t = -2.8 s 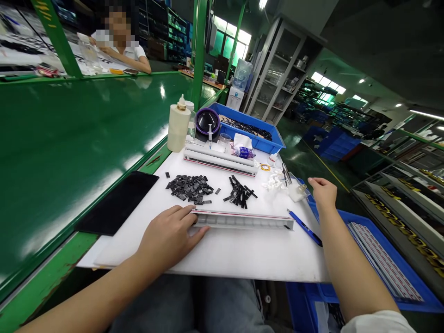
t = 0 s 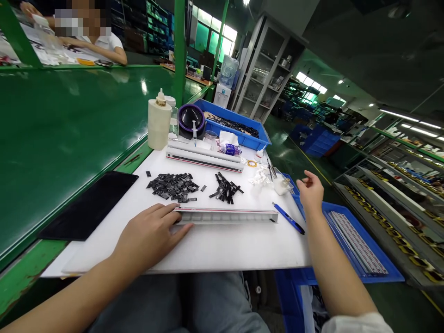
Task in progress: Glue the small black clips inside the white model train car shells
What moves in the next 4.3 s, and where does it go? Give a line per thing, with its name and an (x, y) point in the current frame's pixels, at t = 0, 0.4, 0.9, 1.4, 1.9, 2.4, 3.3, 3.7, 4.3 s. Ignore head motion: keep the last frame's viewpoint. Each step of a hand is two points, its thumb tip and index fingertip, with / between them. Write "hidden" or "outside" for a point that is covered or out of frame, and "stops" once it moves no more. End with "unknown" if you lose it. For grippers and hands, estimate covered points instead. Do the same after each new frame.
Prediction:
white train car shell with red stripe: (226, 216) (226, 216) (227, 218) (227, 217) (226, 221) (228, 222) (231, 219) stops
left hand: (189, 223)/(179, 222) (189, 224)/(179, 221) (191, 225)/(180, 220) (185, 224)/(179, 219) (170, 223)/(175, 221) (167, 221)/(174, 221) (168, 219)/(176, 216) (190, 224)/(196, 218) (235, 226)/(235, 222)
right hand: (301, 189)/(303, 181) (281, 232)/(274, 222) (276, 226)/(272, 225) (277, 227)/(271, 225) (275, 232)/(272, 228) (276, 232)/(273, 227) (277, 233)/(273, 226) (277, 232)/(273, 221) (277, 228)/(272, 227)

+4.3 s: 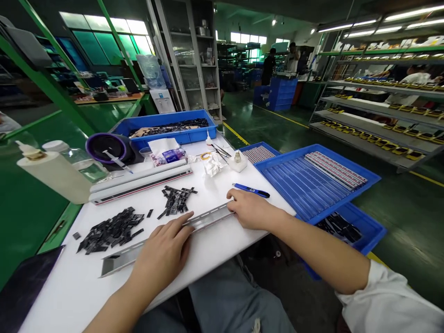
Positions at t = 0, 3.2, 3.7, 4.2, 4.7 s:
white train car shell with red stripe: (182, 233) (127, 274) stops
black plastic clip strip: hidden hidden hidden (176, 192) (171, 207)
right hand: (236, 212)/(232, 214) (197, 279)/(173, 259) (180, 179)/(171, 180) (177, 192)/(182, 188) (170, 197)/(175, 202)

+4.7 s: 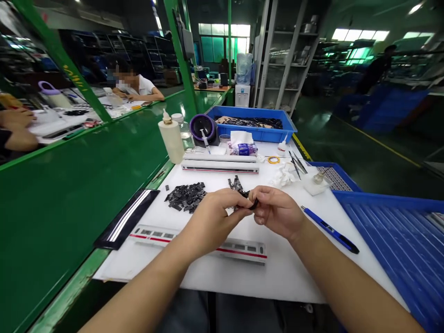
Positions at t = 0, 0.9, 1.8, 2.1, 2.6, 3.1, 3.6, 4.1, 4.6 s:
black plastic clip strip: (252, 203) (251, 200) (246, 190) (249, 196) (255, 194) (247, 204) (243, 200) (252, 199) (251, 209)
black plastic clip strip: hidden hidden hidden hidden hidden (229, 195) (223, 193) (248, 203) (231, 196)
left hand: (249, 209)/(254, 210) (248, 206)/(247, 211) (243, 193)/(236, 190) (244, 200)/(246, 200) (221, 193)/(223, 194) (227, 200)/(224, 203) (220, 200)/(217, 202) (246, 209)/(248, 215) (230, 202)/(232, 201)
right hand: (257, 194)/(255, 200) (259, 193)/(260, 204) (255, 189)/(253, 190) (255, 193)/(255, 195) (254, 200)/(257, 204) (253, 210)/(250, 214) (247, 202)/(245, 204) (256, 196)/(258, 199) (255, 211)/(257, 216)

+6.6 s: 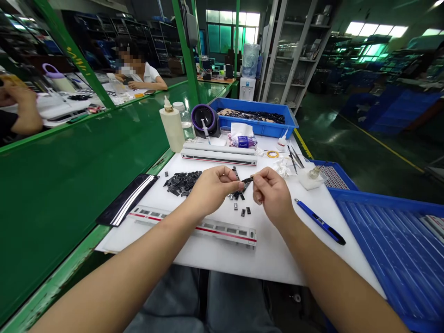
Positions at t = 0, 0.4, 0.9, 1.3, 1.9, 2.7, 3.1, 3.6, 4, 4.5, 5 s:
white train car shell with red stripe: (198, 228) (198, 228) (198, 228) (178, 230) (130, 243) (143, 229) (144, 226) (140, 227) (140, 226) (138, 225) (143, 222)
small white glue bottle with needle tip: hidden hidden hidden (268, 185) (268, 185) (268, 185) (268, 185) (268, 185) (270, 181) (263, 173) (256, 174)
black plastic clip strip: (248, 179) (252, 180) (243, 186) (245, 192) hidden hidden hidden hidden hidden hidden hidden
left hand: (250, 187)/(236, 184) (249, 186)/(244, 184) (207, 185)/(209, 185) (219, 241)/(230, 223) (193, 225)/(194, 208) (199, 223)/(209, 220) (209, 214)/(215, 211) (211, 212)/(216, 208) (211, 210)/(216, 207) (213, 208)/(217, 207) (215, 212)/(219, 211)
right hand: (252, 179)/(255, 185) (256, 174)/(260, 183) (247, 183)/(246, 187) (251, 186)/(249, 190) (219, 211)/(218, 216) (286, 167)/(282, 164) (288, 169)/(304, 156) (274, 175)/(289, 159) (269, 183)/(277, 168) (262, 173)/(267, 156) (266, 173)/(263, 172)

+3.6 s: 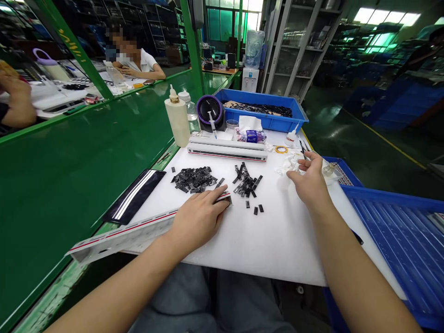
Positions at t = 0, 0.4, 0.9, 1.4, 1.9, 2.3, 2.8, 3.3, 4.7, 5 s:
white train car shell with red stripe: (156, 228) (156, 226) (154, 225) (160, 223) (160, 220) stops
small white glue bottle with needle tip: (283, 181) (286, 178) (283, 169) (282, 171) (262, 193) (256, 197) (255, 197) (255, 196) (258, 195) (274, 185)
right hand: (289, 172)/(305, 155) (282, 180)/(291, 164) (280, 169)/(284, 152) (289, 170)/(284, 169) (251, 193)/(248, 197) (244, 196)/(242, 198) (244, 196)/(241, 196) (244, 195)/(241, 196) (246, 195)/(243, 197) (276, 178)/(264, 184)

